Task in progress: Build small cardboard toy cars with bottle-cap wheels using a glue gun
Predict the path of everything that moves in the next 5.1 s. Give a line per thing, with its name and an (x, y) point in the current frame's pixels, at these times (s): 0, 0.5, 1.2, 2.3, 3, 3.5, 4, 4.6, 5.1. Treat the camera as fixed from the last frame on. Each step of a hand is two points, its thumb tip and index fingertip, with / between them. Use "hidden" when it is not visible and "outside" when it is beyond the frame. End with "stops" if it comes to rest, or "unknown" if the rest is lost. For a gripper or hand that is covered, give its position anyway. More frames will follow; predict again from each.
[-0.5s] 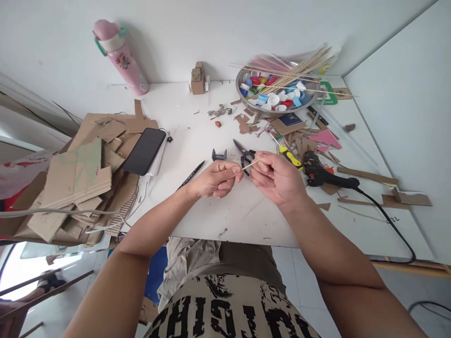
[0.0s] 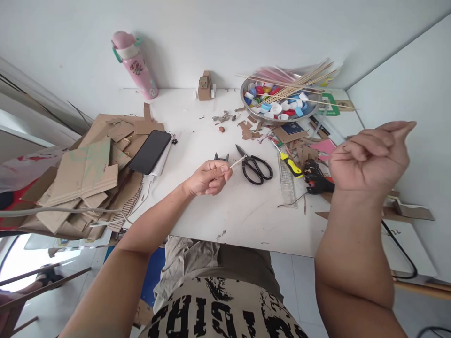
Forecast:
thin wooden stick: (237, 162) (234, 166) (240, 176) (256, 151) (249, 155) (247, 155) (248, 155) (236, 162) (229, 159)
blue cardboard car chassis: (221, 158) (221, 158) (221, 158) (220, 155) (218, 154) (217, 152) (218, 152) (232, 162) (223, 159)
left hand: (229, 165)/(217, 178) (236, 172)/(221, 181) (244, 181)/(227, 190) (218, 165)/(218, 154) (221, 166)/(218, 153) (220, 163)/(217, 153) (220, 163)/(217, 152) (230, 174)/(228, 157) (218, 168)/(219, 156)
right hand: (411, 112)/(377, 146) (362, 128)/(341, 150) (245, 171)/(244, 178) (256, 153)/(264, 158) (256, 156)/(264, 161) (260, 157)/(262, 164) (257, 158)/(263, 165) (239, 159)/(250, 172) (238, 160)/(237, 164)

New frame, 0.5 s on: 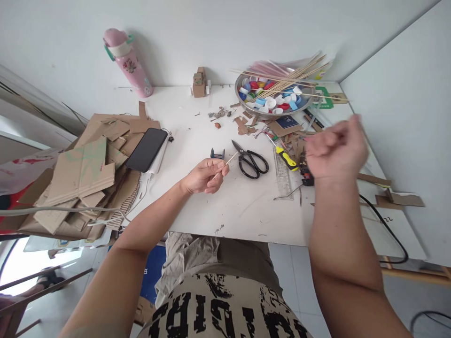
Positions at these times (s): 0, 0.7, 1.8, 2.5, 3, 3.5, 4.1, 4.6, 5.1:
thin wooden stick: (230, 160) (237, 170) (252, 146) (245, 149) (242, 149) (244, 149) (233, 157) (225, 155) (219, 153)
blue cardboard car chassis: (217, 154) (217, 154) (216, 151) (214, 149) (213, 148) (214, 148) (229, 158) (220, 154) (216, 153)
left hand: (231, 165)/(217, 176) (239, 174)/(224, 184) (215, 160)/(214, 150) (217, 161)/(215, 149) (217, 158)/(214, 149) (216, 158)/(214, 148) (227, 169)/(224, 152) (215, 164)/(215, 153) (207, 163)/(208, 145)
right hand: (351, 117)/(334, 141) (241, 165)/(241, 172) (252, 148)/(260, 152) (251, 151)/(259, 155) (255, 151)/(257, 158) (253, 151)/(258, 158) (235, 154)/(246, 166) (234, 156)/(234, 159) (237, 156)/(233, 153)

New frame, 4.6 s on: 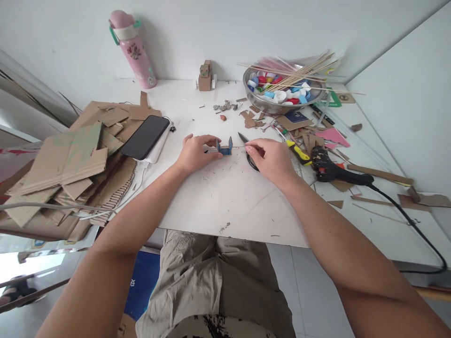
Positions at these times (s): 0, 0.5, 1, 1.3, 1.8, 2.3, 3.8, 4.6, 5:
thin wooden stick: (231, 147) (224, 146) (218, 145) (217, 145) (216, 145) (214, 145) (223, 146) stops
left hand: (219, 157)/(220, 145) (210, 156)/(212, 138) (209, 148)/(208, 147) (207, 148)/(208, 148) (207, 149)/(207, 150) (207, 147)/(207, 149) (207, 141)/(207, 145) (204, 133)/(205, 142) (205, 132)/(206, 143)
right hand: (241, 148)/(240, 152) (243, 150)/(239, 147) (213, 154)/(206, 132) (210, 149)/(206, 140) (210, 149)/(205, 141) (209, 148)/(204, 141) (244, 154)/(239, 146) (271, 113)/(265, 110) (269, 103)/(270, 94)

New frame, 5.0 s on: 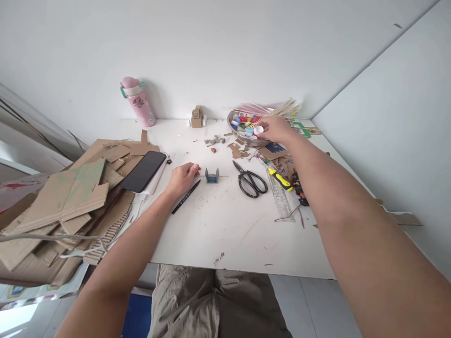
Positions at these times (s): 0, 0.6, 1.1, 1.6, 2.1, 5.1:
white bottle cap: (258, 131) (264, 118) (224, 179) (223, 180) (219, 178) hidden
left hand: (198, 164)/(199, 173) (197, 163)/(198, 173) (222, 189)/(221, 166) (227, 189)/(231, 173) (224, 186)/(228, 171) (214, 160)/(210, 175)
right hand: (252, 137)/(252, 130) (253, 117)/(255, 118) (225, 180)/(229, 183) (224, 194)/(230, 186) (223, 189)/(229, 182) (266, 122)/(264, 127)

